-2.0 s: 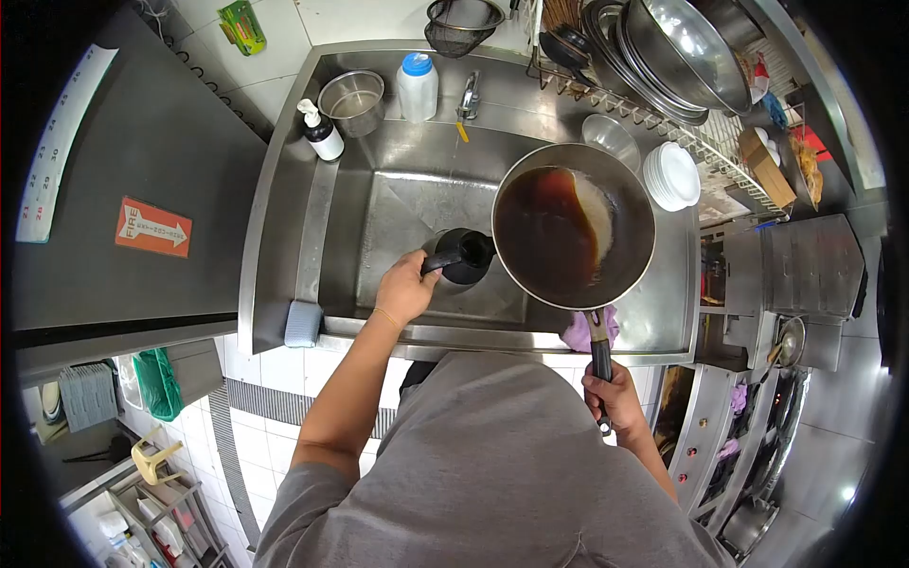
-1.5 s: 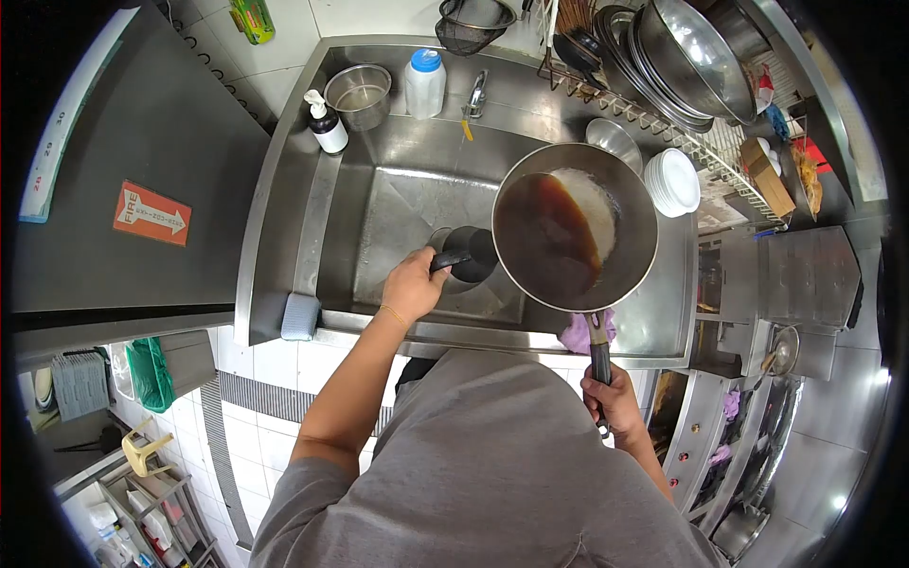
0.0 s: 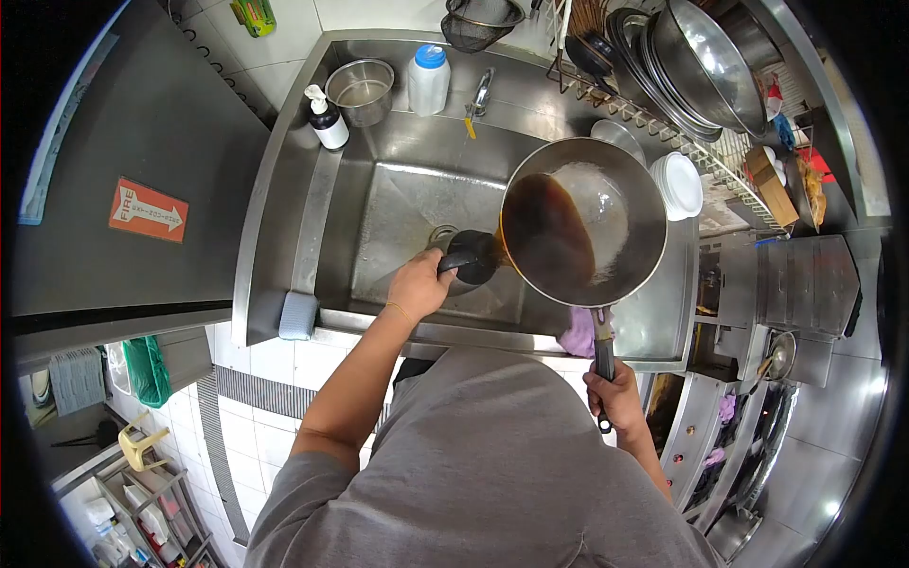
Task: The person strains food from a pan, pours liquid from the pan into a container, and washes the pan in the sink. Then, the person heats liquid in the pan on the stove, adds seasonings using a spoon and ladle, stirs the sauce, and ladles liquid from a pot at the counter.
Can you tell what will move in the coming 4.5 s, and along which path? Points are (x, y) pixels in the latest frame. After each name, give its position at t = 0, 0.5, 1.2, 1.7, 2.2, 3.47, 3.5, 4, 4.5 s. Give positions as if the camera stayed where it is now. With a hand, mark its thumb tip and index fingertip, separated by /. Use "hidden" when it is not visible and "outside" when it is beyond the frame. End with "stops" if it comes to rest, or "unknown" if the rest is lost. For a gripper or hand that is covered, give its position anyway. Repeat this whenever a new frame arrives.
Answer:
dark frying pan with black handle: (584, 223) (585, 222) (589, 219) (587, 214) (589, 210) (567, 184) (566, 183) (549, 177) (529, 183)
steel thermos jug with black top: (472, 258) (471, 261) (470, 265) (470, 266) (468, 267) (448, 269) (447, 269) (445, 264) (437, 260)
right hand: (586, 376)/(594, 377) (587, 377)/(594, 379) (588, 378)/(596, 378) (589, 375)/(597, 375) (590, 374)/(598, 374) (580, 362)/(588, 361) (579, 361)/(588, 361) (576, 354)/(586, 349) (554, 335)/(563, 330)

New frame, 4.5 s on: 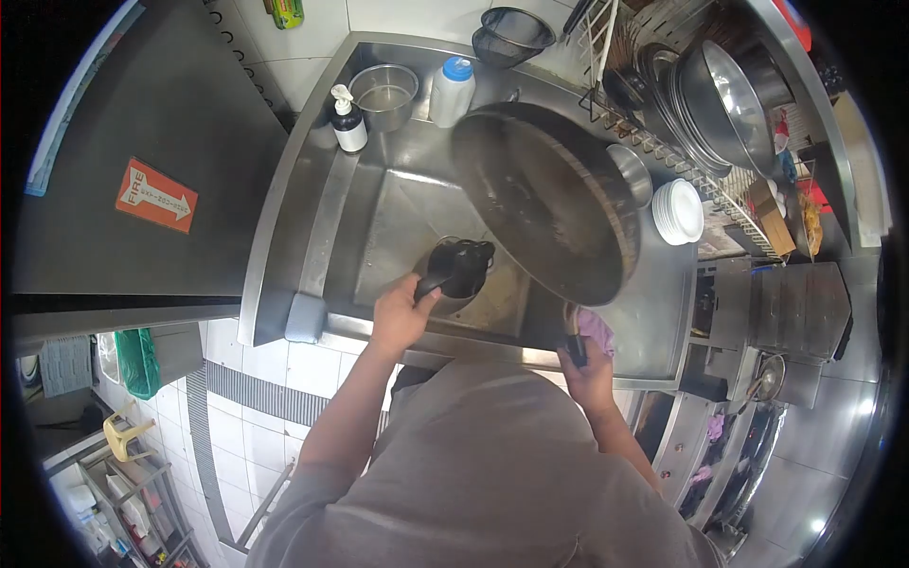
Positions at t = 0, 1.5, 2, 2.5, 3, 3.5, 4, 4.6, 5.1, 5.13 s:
dark frying pan with black handle: (547, 203) (448, 233) (446, 245) stops
steel thermos jug with black top: (456, 273) (387, 358) (389, 360) (386, 369) (386, 370) (388, 362) (400, 367) (390, 373) stops
black thermos lid: (622, 89) (622, 89) (622, 89) (648, 121) (479, 183) (471, 250) (398, 366) (385, 377) stops
left hand: (437, 290)/(422, 292) (372, 405)/(390, 405) (375, 403)/(394, 406) (376, 406)/(393, 403) (379, 408)/(398, 410) (388, 404)/(401, 402) (398, 393)/(412, 399) stops
right hand: (563, 351)/(573, 346) (468, 286)/(474, 291) (630, 167)/(659, 132) (660, 145)/(683, 114) (486, 165)/(476, 173) (457, 245)/(462, 245) (425, 379)/(380, 364) (411, 384)/(374, 379) (379, 371)/(370, 335) (385, 380)/(370, 348)

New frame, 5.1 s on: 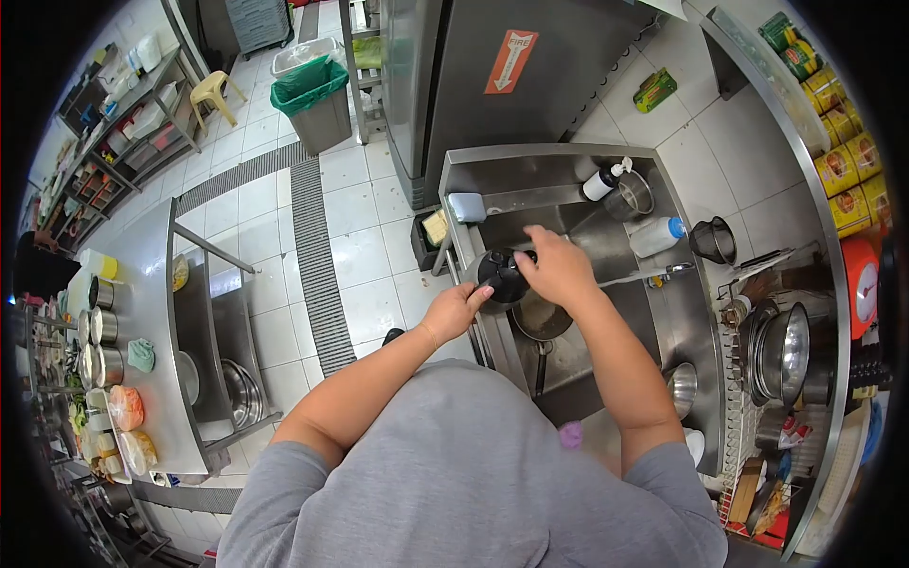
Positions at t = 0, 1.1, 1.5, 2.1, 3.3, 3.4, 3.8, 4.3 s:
steel thermos jug with black top: (498, 277) (517, 280) (570, 323) (617, 278) (549, 226) (526, 182) (348, 95) (268, 49)
black thermos lid: (504, 270) (516, 273) (568, 301) (621, 265) (604, 235) (588, 194) (399, 95) (301, 37)
left hand: (490, 288)/(478, 305) (513, 326)/(515, 315) (362, 329)/(361, 325) (325, 429)/(322, 431) (207, 248)/(206, 251) (213, 213)/(213, 215) (228, 223)/(226, 227) (181, 211)/(181, 211)
right hand: (520, 259)/(532, 241) (515, 301)/(554, 274) (577, 302)/(583, 291) (632, 259)/(633, 265) (600, 240)/(605, 249) (580, 195)/(590, 191) (375, 74)/(391, 63) (280, 29)/(289, 25)

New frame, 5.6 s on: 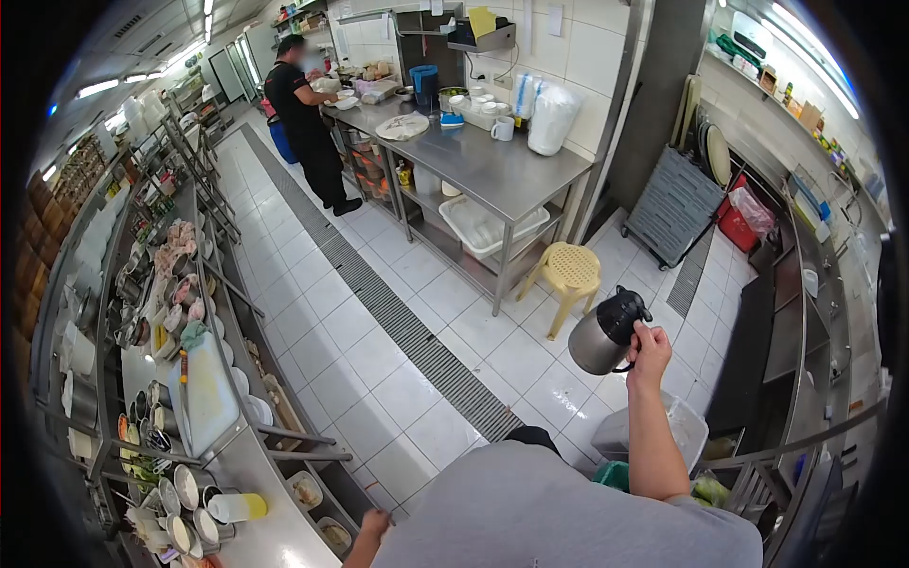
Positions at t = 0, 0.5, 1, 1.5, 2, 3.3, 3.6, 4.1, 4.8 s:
steel thermos jug with black top: (608, 332) (526, 201) (512, 158) hidden hidden hidden hidden hidden hidden
black thermos lid: (626, 311) (535, 183) (513, 145) hidden hidden hidden hidden hidden hidden
left hand: (391, 512)/(386, 513) (394, 479)/(391, 484) (461, 529)/(464, 537) outside outside unknown
right hand: (639, 321)/(647, 338) (547, 185)/(550, 198) (503, 166)/(516, 161) (419, 543)/(404, 542) (442, 502)/(435, 497) unknown

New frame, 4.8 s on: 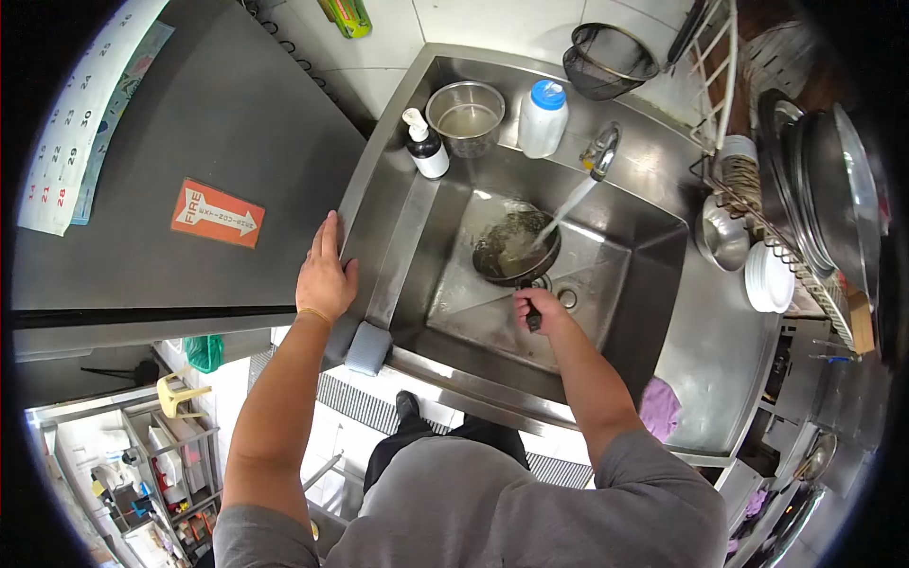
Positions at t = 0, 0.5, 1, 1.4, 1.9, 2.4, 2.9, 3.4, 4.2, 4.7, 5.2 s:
dark frying pan with black handle: (516, 248) (519, 256) (560, 258) (646, 323) (654, 539) outside outside outside outside outside outside
yellow faucet lever: (588, 163) (588, 163) (588, 163) (586, 173) (592, 196) hidden hidden hidden hidden hidden hidden
left hand: (349, 263)/(330, 214) (361, 260)/(357, 213) (581, 309)/(588, 268) (571, 227)/(600, 193) (589, 256)/(617, 228) (600, 457)/(638, 442) (604, 475)/(637, 450) (643, 501)/(649, 488) outside outside outside
right hand: (517, 294)/(522, 299) (519, 370)/(519, 370) (511, 391)/(516, 385) (577, 450)/(587, 450) (548, 558)/(547, 561) outside outside outside outside outside outside

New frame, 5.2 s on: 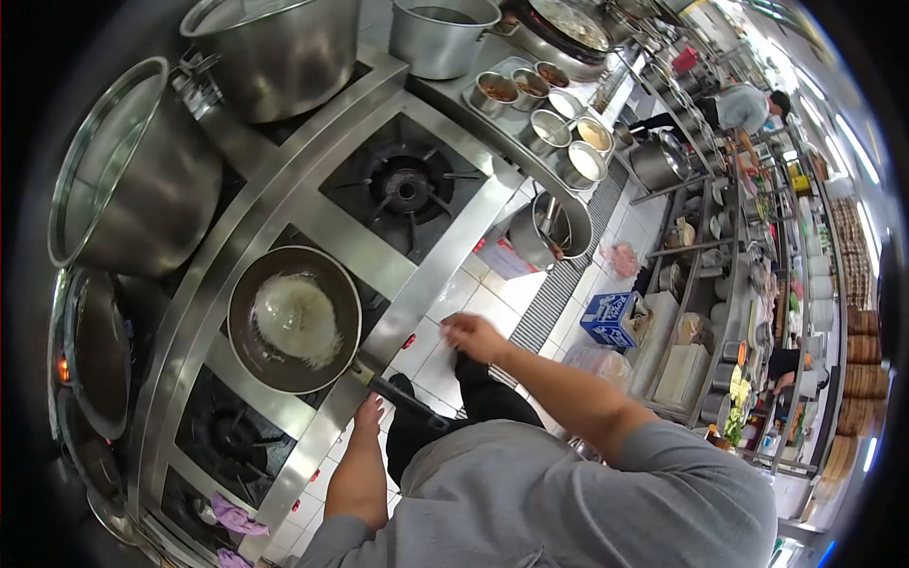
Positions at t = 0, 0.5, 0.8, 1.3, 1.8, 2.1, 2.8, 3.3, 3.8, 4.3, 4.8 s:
dark frying pan with black handle: (294, 319) (294, 319) (294, 319) (294, 319) (294, 319) (294, 319) (292, 321) (297, 314) (345, 157) (442, 70) (402, 155)
steel ladle with wooden grip: hidden (548, 232) (563, 230) (610, 256) (676, 193) (629, 99) (501, 9) (496, 8) (527, 2) (580, 3) (527, 133)
left hand: (374, 388)/(375, 385) (375, 391)/(371, 393) (372, 388)/(371, 391) (360, 394)/(370, 387) (390, 419)/(392, 419) (371, 414)/(391, 403) (405, 382)/(406, 372) (419, 368)/(420, 372) (484, 265)/(480, 271) (519, 147)/(514, 157) (500, 258)/(493, 272)
right hand: (445, 332)/(442, 325) (545, 253)/(551, 255) (581, 251)/(582, 254) (624, 307)/(628, 308) (665, 249)/(655, 235) (649, 166)/(631, 145) (517, 14)/(522, 16) (518, 21)/(520, 24) (549, 4)/(545, 11) (614, 20)/(604, 24) (607, 162)/(572, 157)

